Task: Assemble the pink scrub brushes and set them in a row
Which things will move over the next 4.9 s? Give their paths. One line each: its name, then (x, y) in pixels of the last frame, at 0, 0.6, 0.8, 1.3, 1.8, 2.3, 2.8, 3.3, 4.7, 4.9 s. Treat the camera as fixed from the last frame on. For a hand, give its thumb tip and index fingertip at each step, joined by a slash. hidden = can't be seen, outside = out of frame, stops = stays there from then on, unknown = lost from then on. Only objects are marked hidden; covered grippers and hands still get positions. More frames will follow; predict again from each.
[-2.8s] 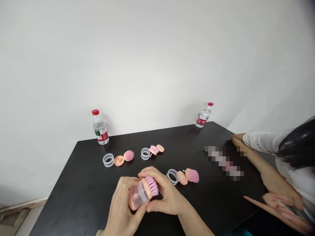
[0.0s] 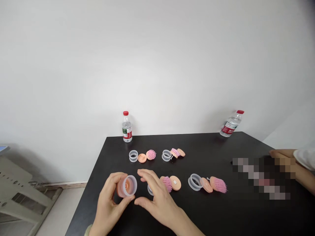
clear plastic brush body: (128, 186) (141, 191) (139, 194) (140, 207) (135, 198) (136, 199) (134, 198) (133, 195) stops
peach round brush lid: (121, 187) (133, 192) (131, 193) (136, 194) (144, 191) (144, 193) stops
left hand: (131, 191)/(127, 179) (139, 201)/(133, 182) (137, 201)/(133, 182) (137, 205)/(135, 183) (145, 205)/(138, 191) (145, 204)/(139, 192) (142, 211)/(137, 191) (140, 203)/(136, 188) (137, 198)/(137, 186) (137, 198)/(137, 187)
right hand: (134, 203)/(134, 174) (140, 203)/(139, 182) (139, 211)/(139, 186) (144, 222)/(138, 190) (143, 197)/(141, 184) (142, 204)/(141, 194) (139, 213)/(140, 191) (147, 214)/(140, 179) (135, 214)/(137, 182) (135, 211)/(137, 184)

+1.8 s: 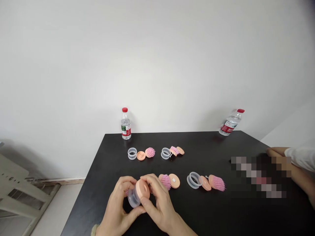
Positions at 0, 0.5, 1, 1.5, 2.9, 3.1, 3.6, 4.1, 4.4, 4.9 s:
left hand: (144, 204)/(137, 191) (144, 204)/(138, 191) (141, 212)/(136, 190) (139, 203)/(134, 187) (136, 197)/(136, 185) (136, 197)/(135, 185) (134, 193)/(136, 185) stops
right hand: (142, 197)/(140, 183) (141, 204)/(140, 193) (138, 213)/(139, 190) (146, 215)/(139, 178) (134, 214)/(136, 181) (134, 211)/(136, 183) (136, 209)/(135, 185) (134, 222)/(135, 181) (133, 211)/(136, 185) (136, 211)/(135, 184)

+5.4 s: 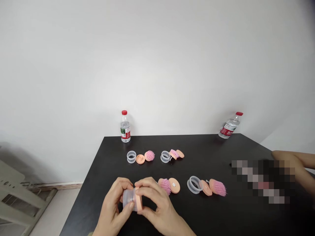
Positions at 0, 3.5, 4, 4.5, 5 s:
clear plastic brush body: (129, 199) outside (106, 184) (104, 189) (103, 194)
peach round brush lid: (138, 200) outside (127, 180) (116, 178) (112, 190)
left hand: (134, 198)/(135, 194) outside (107, 191)/(109, 177) (104, 197)/(107, 182) (112, 195)/(111, 181)
right hand: (139, 206)/(134, 198) outside/(135, 233) (125, 188)/(121, 175) (112, 186)/(111, 173) (109, 199)/(105, 181)

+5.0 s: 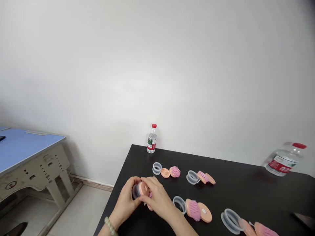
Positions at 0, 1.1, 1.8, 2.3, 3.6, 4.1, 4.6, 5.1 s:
clear plastic brush body: (137, 191) (138, 208) (137, 207) (136, 207) (137, 197) (135, 194) (134, 186) (129, 188)
peach round brush lid: (144, 189) (146, 200) (145, 203) (144, 205) (138, 190) (142, 191) (144, 184) (139, 197)
left hand: (143, 194)/(143, 182) (140, 202)/(142, 192) (140, 202)/(142, 196) (142, 197)/(143, 197) (139, 200)/(144, 185) (142, 197)/(142, 187) (132, 193)/(137, 182) (129, 192)/(132, 181)
right hand: (142, 197)/(138, 179) (145, 215)/(138, 192) (145, 216)/(138, 193) (147, 208)/(137, 198) (161, 198)/(156, 186) (142, 198)/(138, 190) (145, 189)/(143, 183) (140, 202)/(141, 202)

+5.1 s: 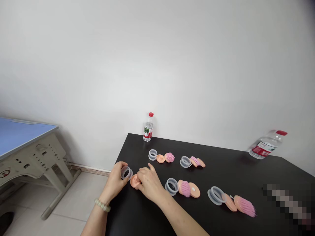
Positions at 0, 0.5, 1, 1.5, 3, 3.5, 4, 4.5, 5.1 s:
clear plastic brush body: (185, 162) (185, 162) (185, 162) (185, 162) (188, 156) (198, 175) (204, 183) (207, 187) (210, 189)
peach round brush lid: (201, 163) (201, 163) (201, 163) (201, 163) (224, 171) (212, 173) (219, 179) (220, 185) (227, 188)
right hand: (137, 185)/(138, 186) (139, 184)/(137, 186) (186, 221)/(184, 212) (277, 210)/(267, 206) (229, 164)/(218, 168) (211, 177)/(209, 165) (226, 193)/(214, 168) (227, 197)/(213, 173) (239, 203)/(222, 175)

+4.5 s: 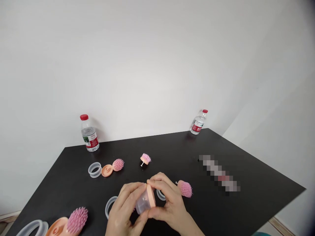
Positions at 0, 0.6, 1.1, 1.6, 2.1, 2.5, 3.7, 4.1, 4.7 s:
clear plastic brush body: (143, 201) (143, 205) (141, 215) (144, 207) (147, 206) (145, 204) (160, 217) (149, 200) (142, 194)
peach round brush lid: (151, 197) (153, 202) (152, 211) (154, 203) (154, 198) (153, 197) (152, 214) (138, 205) (132, 200)
pink bristle brush head: (145, 159) (145, 159) (145, 159) (145, 159) (145, 159) (145, 159) (145, 159) (143, 157) (162, 189)
left hand: (149, 209)/(148, 189) (152, 216)/(150, 191) (144, 197)/(153, 211) (154, 214)/(145, 198) (160, 217)/(148, 200) (154, 211)/(146, 198) (153, 223)/(155, 207) (151, 214)/(146, 194) (144, 205)/(139, 187)
right hand: (150, 221)/(145, 183) (156, 231)/(148, 188) (159, 231)/(146, 215) outside/(147, 193) (159, 210)/(145, 190) (153, 211)/(145, 186) (146, 160)/(149, 151) (139, 155)/(140, 152) (157, 211)/(157, 178)

